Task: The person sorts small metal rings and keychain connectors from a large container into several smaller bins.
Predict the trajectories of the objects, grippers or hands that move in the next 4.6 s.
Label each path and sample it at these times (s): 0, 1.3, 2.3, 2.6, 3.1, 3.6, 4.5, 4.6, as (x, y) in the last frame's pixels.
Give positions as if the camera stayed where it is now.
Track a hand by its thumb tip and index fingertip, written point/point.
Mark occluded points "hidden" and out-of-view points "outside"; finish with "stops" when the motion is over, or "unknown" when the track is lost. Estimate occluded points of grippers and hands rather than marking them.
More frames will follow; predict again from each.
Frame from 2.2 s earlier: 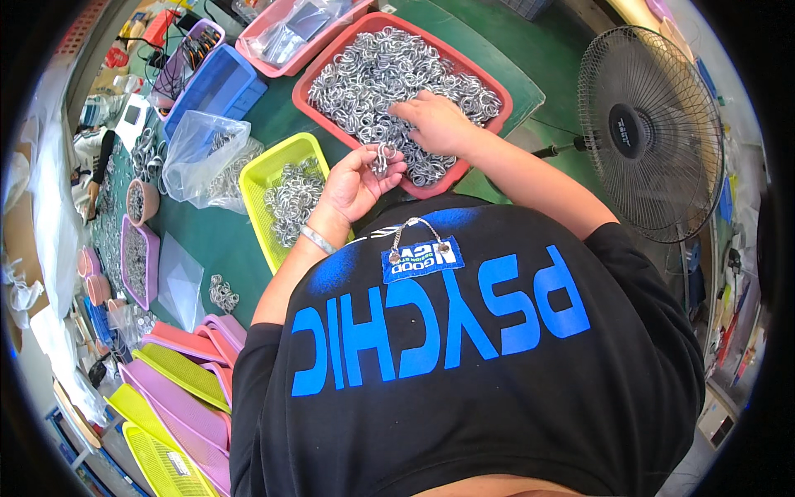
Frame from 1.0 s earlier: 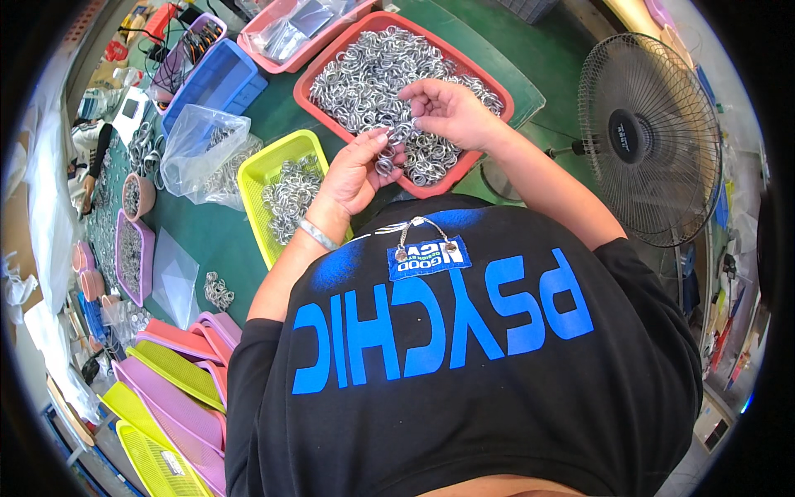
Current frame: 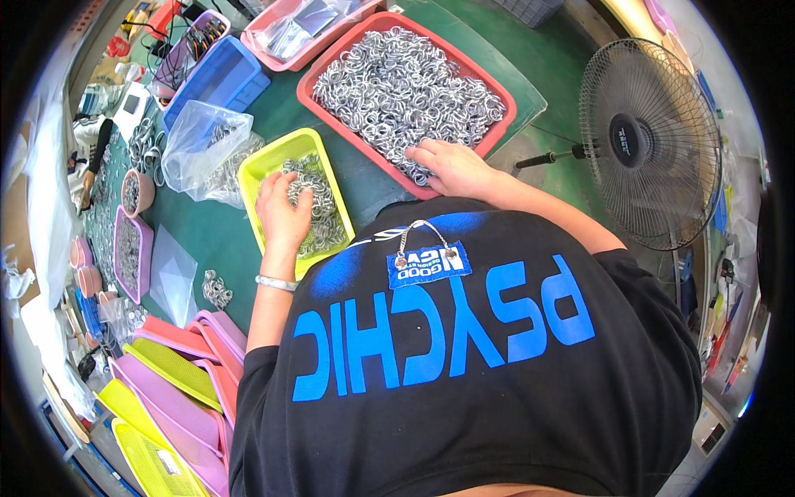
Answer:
bunch of silver metal rings: hidden (414, 138) (313, 184) hidden hidden hidden hidden hidden
bunch of silver metal rings: hidden hidden hidden hidden (401, 139) (306, 187) hidden hidden
left hand: (307, 190)/(294, 175) (399, 125)/(421, 124) (326, 181)/(316, 168) (357, 172)/(351, 158) (384, 128)/(406, 127) (319, 184)/(317, 179) (408, 111)/(419, 103) (407, 109)/(418, 102)
right hand: (433, 177)/(411, 155) (438, 121)/(430, 99) (404, 161)/(383, 146) (412, 156)/(391, 130) (418, 144)/(402, 99) (428, 131)/(410, 106) (438, 102)/(423, 80) (438, 101)/(423, 79)

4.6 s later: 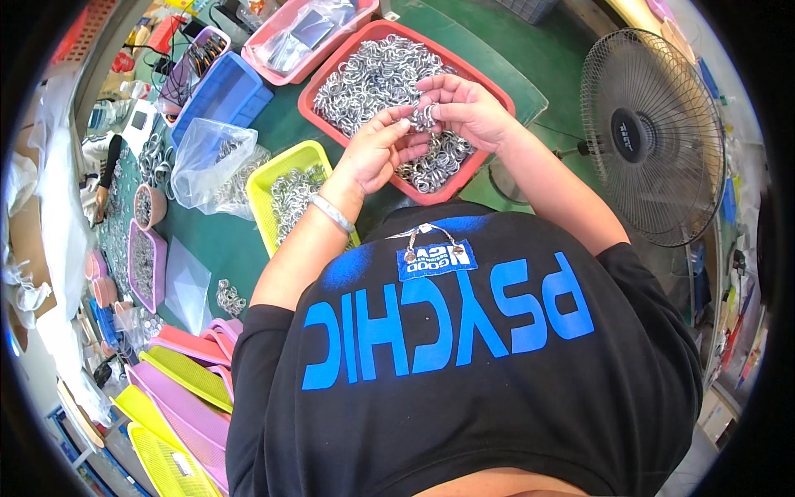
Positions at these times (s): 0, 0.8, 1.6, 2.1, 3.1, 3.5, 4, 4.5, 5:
left hand: (404, 118)/(416, 110) (396, 112)/(406, 109) (392, 115)/(401, 108) (385, 111)/(410, 109) (314, 192)/(306, 184) (343, 171)/(333, 162) (385, 177)/(377, 165) (422, 156)/(417, 144) (421, 160)/(415, 148)
right hand: (434, 109)/(419, 88) (453, 100)/(427, 73) (451, 105)/(419, 72) (445, 98)/(419, 69) (478, 127)/(458, 94) (482, 120)/(456, 89) (472, 117)/(450, 95) (469, 115)/(445, 91) (471, 107)/(452, 91)

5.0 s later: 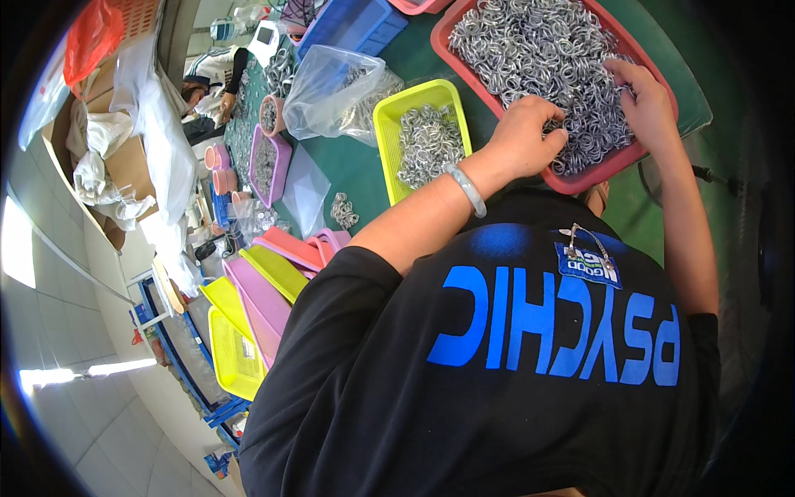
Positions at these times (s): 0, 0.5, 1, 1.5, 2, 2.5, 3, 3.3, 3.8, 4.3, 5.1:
bunch of silver metal rings: hidden (590, 82) (540, 79) (531, 82) (526, 79) (506, 93) (451, 110) (426, 128) hidden hidden hidden
bunch of silver metal rings: hidden hidden hidden hidden hidden hidden hidden hidden (602, 61) (558, 78) (548, 73)
left hand: (563, 136)/(559, 119) (588, 106)/(588, 71) (525, 65)/(540, 73) (510, 68)/(537, 65) (503, 83)/(528, 67) (490, 96)/(505, 73) (437, 121)/(452, 92) (415, 132)/(425, 114) (476, 124)/(467, 103) (542, 69)/(548, 58) (509, 62)/(513, 68)
right hand: (629, 90)/(610, 63) (612, 83)/(599, 47) (599, 71)/(583, 45) (579, 81)/(570, 67) (565, 78)/(549, 57) (541, 93)/(512, 64) (597, 104)/(574, 72) (604, 102)/(586, 77) (607, 65)/(595, 37) (571, 71)/(549, 44) (569, 74)/(563, 58)

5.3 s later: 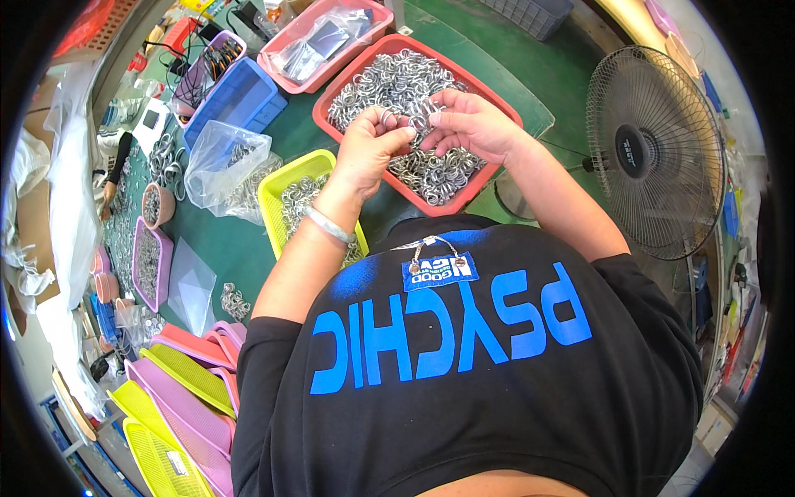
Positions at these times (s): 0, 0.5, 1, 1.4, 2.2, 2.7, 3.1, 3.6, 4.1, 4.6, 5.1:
bunch of silver metal rings: (417, 118) (417, 118) (417, 118) (412, 121) (385, 165) (388, 172) (385, 171) (397, 170) (375, 174) (311, 204) hidden
left hand: (411, 127)/(395, 123) (404, 123)/(389, 115) (404, 120)/(391, 109) (397, 111)/(396, 110) (378, 143)/(386, 151) (380, 142)/(387, 157) (377, 149)/(391, 147) (396, 148)/(401, 147) (375, 165)/(375, 157) (323, 200)/(314, 195) (382, 149)/(399, 152)
right hand: (433, 117)/(426, 108) (436, 114)/(426, 104) (431, 121)/(420, 106) (419, 130)/(408, 100) (453, 125)/(440, 119) (433, 133)/(428, 120) (437, 133)/(431, 120) (413, 139)/(402, 125) (442, 115)/(433, 103) (442, 117)/(429, 106) (425, 115)/(404, 98)

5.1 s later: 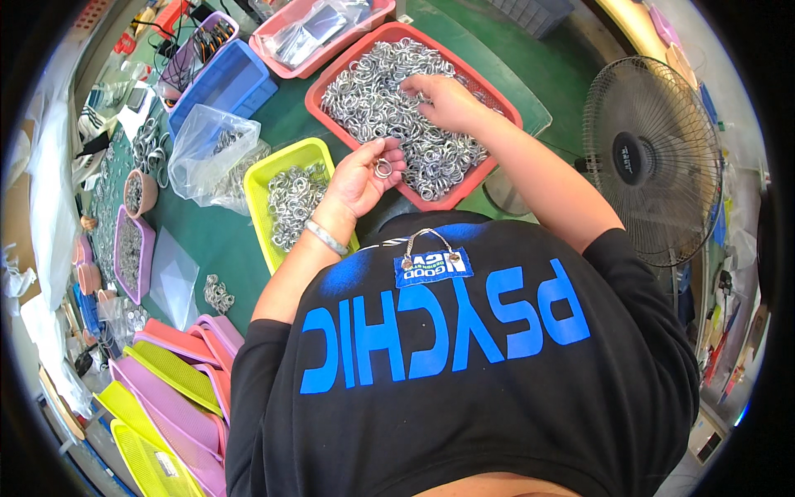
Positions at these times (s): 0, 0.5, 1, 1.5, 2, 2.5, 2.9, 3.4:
small cluster of silver rings: (383, 168) (374, 173) (386, 162) (409, 126) (404, 136) (411, 130) stops
left hand: (377, 140)/(395, 144) (372, 148)/(388, 149) (385, 134)/(399, 134) (402, 128)/(402, 127) (396, 130)/(397, 128) (399, 133)/(400, 129) (406, 140)/(404, 131) (403, 140)/(406, 130)
right hand: (423, 107)/(402, 88) (426, 106)/(408, 89) (428, 107)/(411, 87) (422, 123)/(406, 95) (420, 132)/(402, 106) (423, 126)/(406, 102) (423, 128)/(409, 102) (424, 123)/(412, 101)

